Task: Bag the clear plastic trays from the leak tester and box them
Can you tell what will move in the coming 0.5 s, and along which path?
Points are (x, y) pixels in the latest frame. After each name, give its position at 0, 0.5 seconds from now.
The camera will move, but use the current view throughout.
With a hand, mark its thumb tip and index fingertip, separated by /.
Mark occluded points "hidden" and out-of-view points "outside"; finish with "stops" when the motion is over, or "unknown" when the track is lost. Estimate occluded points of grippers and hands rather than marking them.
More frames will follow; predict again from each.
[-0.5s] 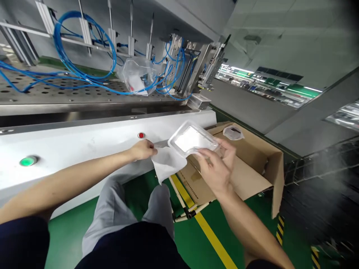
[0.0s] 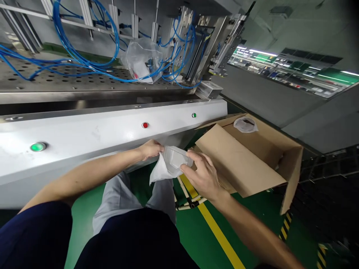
clear plastic tray: (176, 159) (169, 165)
white translucent bag: (164, 167) (156, 166)
right hand: (187, 164)/(182, 167) (175, 171)/(178, 170)

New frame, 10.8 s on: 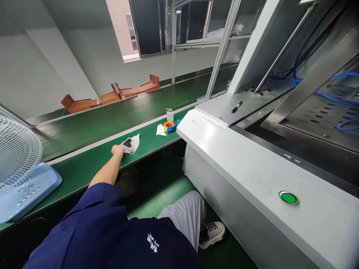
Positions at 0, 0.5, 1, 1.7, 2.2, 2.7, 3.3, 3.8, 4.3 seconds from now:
clear plastic tray: (128, 143) (131, 143) (165, 154) outside hidden hidden hidden hidden hidden
white translucent bag: (134, 144) (136, 146) (172, 161) (262, 215) outside hidden hidden hidden hidden
left hand: (125, 143)/(121, 146) (135, 140)/(131, 142) (164, 152)/(170, 153) outside/(302, 235) outside unknown

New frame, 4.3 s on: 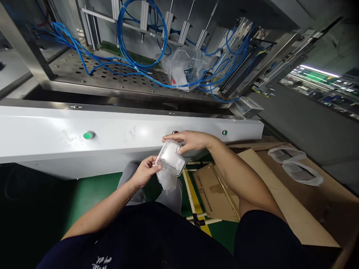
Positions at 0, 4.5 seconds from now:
clear plastic tray: (172, 157) outside
white translucent bag: (167, 179) outside
right hand: (178, 153)/(162, 140) outside

